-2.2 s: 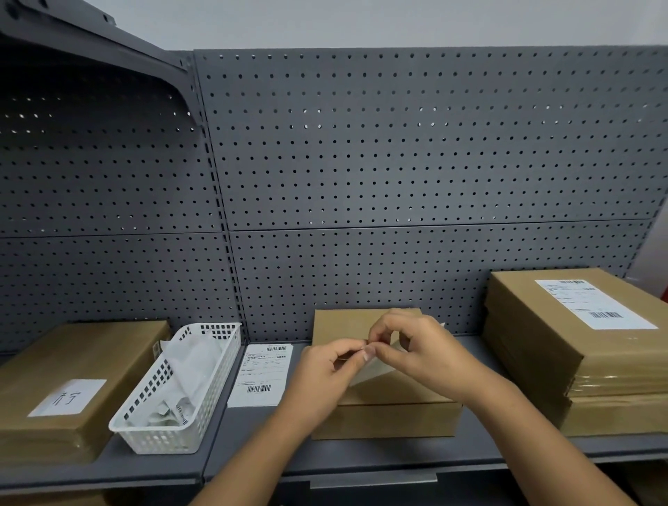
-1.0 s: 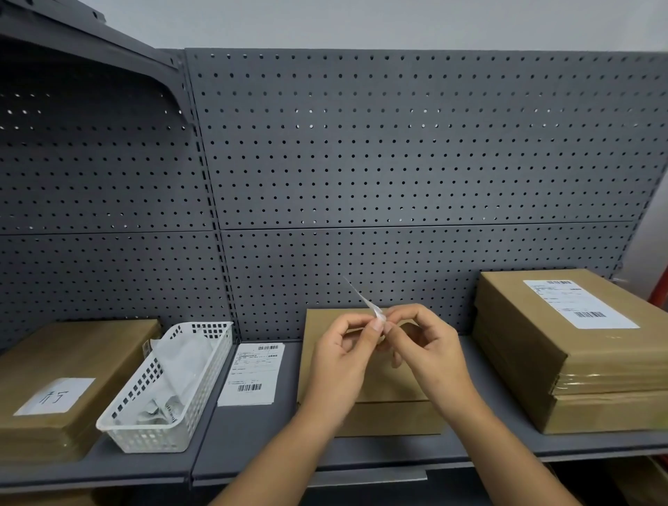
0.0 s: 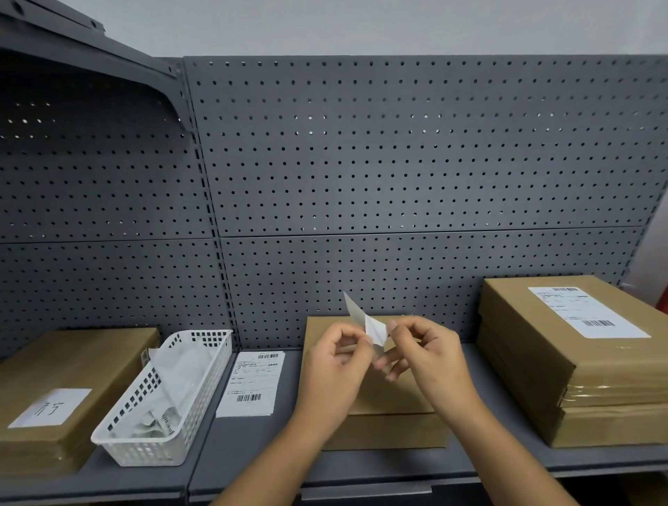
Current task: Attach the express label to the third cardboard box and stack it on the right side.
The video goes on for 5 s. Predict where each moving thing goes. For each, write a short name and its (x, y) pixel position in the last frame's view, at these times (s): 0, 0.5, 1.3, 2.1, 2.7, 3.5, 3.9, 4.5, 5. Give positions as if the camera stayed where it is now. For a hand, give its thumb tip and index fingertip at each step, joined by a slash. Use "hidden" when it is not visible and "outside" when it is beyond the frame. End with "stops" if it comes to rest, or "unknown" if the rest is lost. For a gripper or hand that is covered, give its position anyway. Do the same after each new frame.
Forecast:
white express label: (371, 328) (368, 322) (378, 336) (387, 321) (369, 327) (377, 330) (379, 325) (362, 336) (379, 336)
translucent label backing paper: (357, 315) (362, 312) (346, 338) (166, 325) (174, 373) (182, 388) (172, 389) stops
left hand: (364, 341)/(366, 345) (358, 332)/(362, 337) (328, 335)/(332, 341) (136, 335)/(145, 317) (150, 410)/(180, 385) (185, 365)/(185, 375) (265, 349)/(276, 342) (340, 331)/(349, 325) (358, 336)/(358, 321)
right hand: (392, 324)/(384, 335) (376, 334)/(375, 336) (403, 330)/(396, 337) (410, 315)/(406, 319) (397, 322)/(392, 324) (403, 334)/(397, 336) (406, 333)/(399, 330) (396, 383)/(383, 373) (406, 341)/(400, 317)

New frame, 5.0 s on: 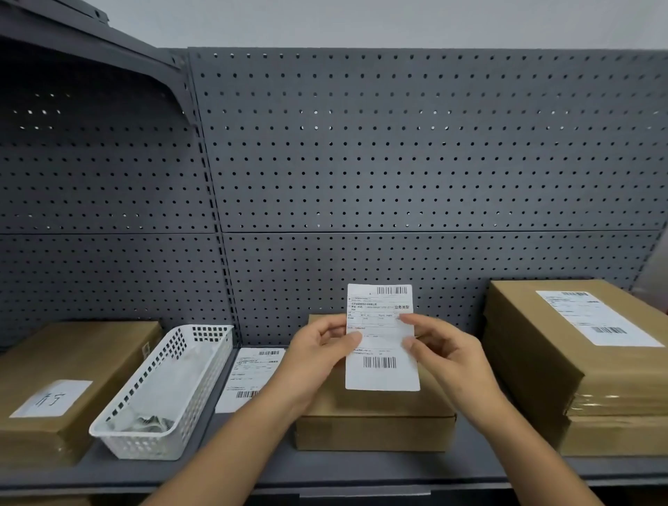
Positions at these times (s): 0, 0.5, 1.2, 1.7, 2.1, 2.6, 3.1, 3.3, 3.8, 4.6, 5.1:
white express label: (381, 337) (369, 334) (367, 344) (366, 344) (364, 343) (365, 344) (365, 344) (366, 345) (363, 344) (362, 350) (362, 351)
left hand: (359, 337)/(360, 321) (358, 367)/(350, 321) (357, 383)/(347, 335) (355, 386)/(346, 336) (352, 386)/(343, 336) (350, 379)/(347, 335) (344, 367)/(347, 335) (353, 370)/(348, 334) (346, 370)/(342, 336) (356, 344)/(345, 335) (347, 340)/(338, 334)
right hand: (408, 343)/(403, 319) (387, 350)/(389, 319) (379, 367)/(383, 326) (378, 371)/(382, 326) (378, 371)/(382, 326) (381, 375)/(384, 328) (376, 376)/(383, 328) (371, 375)/(382, 329) (369, 370)/(383, 308) (364, 343)/(373, 303) (377, 346)/(378, 309)

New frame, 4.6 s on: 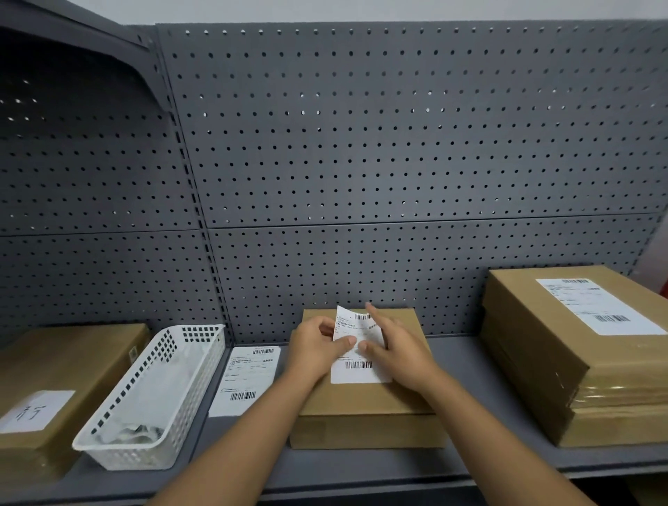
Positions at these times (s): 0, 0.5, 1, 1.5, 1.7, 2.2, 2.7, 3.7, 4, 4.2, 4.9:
left hand: (353, 340)/(341, 332) (343, 336)/(333, 330) (340, 323)/(331, 324) (345, 316)/(319, 315) (336, 313)/(319, 315) (348, 313)/(321, 310) (335, 318)/(331, 312) (348, 360)/(353, 359) (349, 365)/(356, 362) (345, 382)/(341, 389) (317, 371)/(300, 332)
right hand: (361, 340)/(369, 297) (374, 341)/(374, 303) (371, 328)/(374, 302) (365, 312)/(383, 315) (374, 314)/(382, 320) (366, 311)/(382, 315) (372, 325)/(365, 330) (380, 364)/(379, 372) (383, 361)/(375, 370) (388, 374)/(381, 376) (425, 367)/(432, 339)

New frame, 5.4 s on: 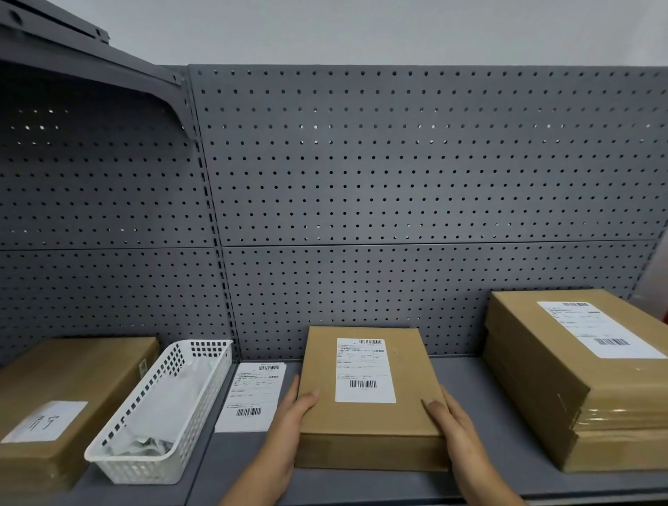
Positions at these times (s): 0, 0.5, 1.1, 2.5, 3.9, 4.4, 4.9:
white express label: (363, 369) (359, 338) (437, 303) (626, 281) stops
plain brown cardboard box: (369, 395) (367, 367) (449, 339) (645, 312) stops
left hand: (324, 391)/(310, 374) (310, 368)/(310, 346) (376, 330)/(382, 312) (585, 294)/(548, 285) (552, 299)/(528, 270) (462, 338)/(447, 295) (340, 362)/(329, 322)
right hand: (424, 397)/(421, 381) (436, 363)/(429, 348) (535, 331)/(521, 312) outside outside (620, 314)/(601, 287) (468, 355)/(461, 321)

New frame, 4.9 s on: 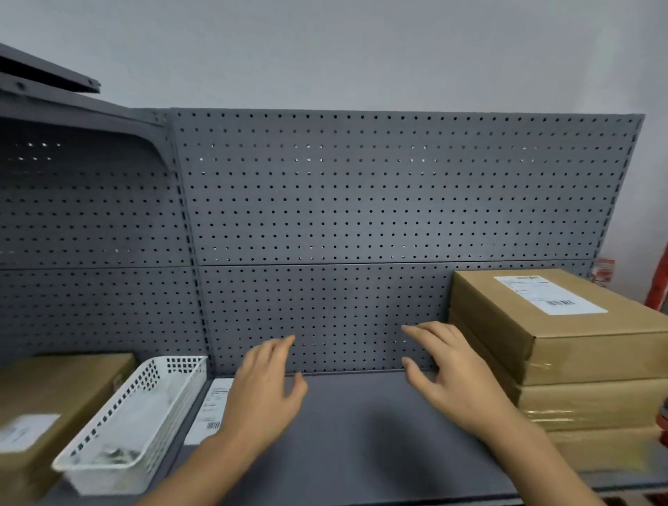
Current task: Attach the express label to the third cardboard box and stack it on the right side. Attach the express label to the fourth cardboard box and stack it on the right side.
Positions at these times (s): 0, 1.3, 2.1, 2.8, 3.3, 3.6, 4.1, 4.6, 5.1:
cardboard box with handwritten note: (50, 419) (50, 419) (30, 430) (2, 399) (69, 368) (128, 365) (228, 374) (319, 390) (350, 406)
left hand: (298, 370)/(290, 334) outside outside outside outside (42, 353)/(39, 373) (164, 362)/(162, 376) (268, 386)/(262, 393) (306, 405)/(298, 412)
right hand: (408, 360)/(405, 331) (103, 383)/(115, 358) (20, 418)/(99, 370) (4, 387)/(76, 342) (67, 357)/(132, 317) (137, 355)/(193, 319) (269, 374)/(272, 349) (361, 380)/(383, 352) (388, 392)/(408, 366)

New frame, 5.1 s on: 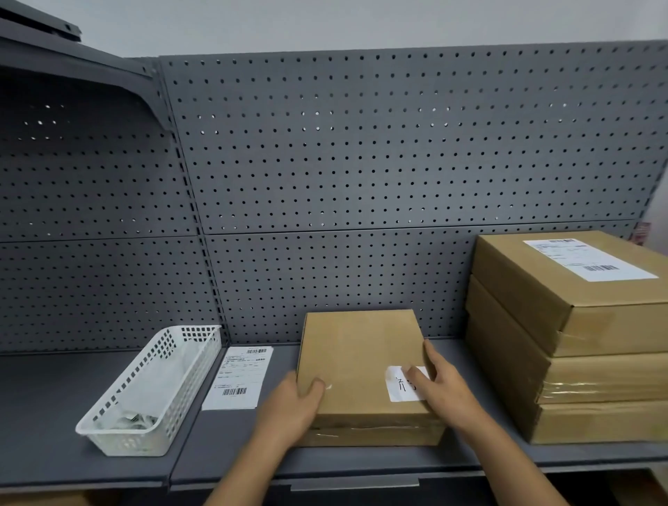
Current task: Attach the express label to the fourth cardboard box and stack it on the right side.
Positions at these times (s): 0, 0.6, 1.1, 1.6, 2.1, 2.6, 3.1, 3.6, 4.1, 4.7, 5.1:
white express label: (239, 377) (239, 377) (239, 377) (238, 374) (275, 341) (328, 338) (335, 340) (338, 343) (339, 347) (341, 350) (342, 352)
left hand: (320, 375)/(313, 381) (308, 376)/(311, 375) (255, 393)/(250, 366) (233, 396)/(248, 370) (250, 361)/(260, 336) (326, 376)/(334, 340) (331, 370)/(341, 347) (330, 371)/(341, 350) (334, 373)/(349, 355) (335, 373)/(353, 357) (340, 373)/(357, 361)
right hand: (405, 362)/(426, 336) (404, 367)/(412, 347) (364, 362)/(362, 353) (359, 371)/(358, 362) (352, 356)/(344, 352) (329, 368)/(319, 352) (342, 369)/(335, 355) (343, 371)/(339, 360) (348, 370)/(344, 357) stops

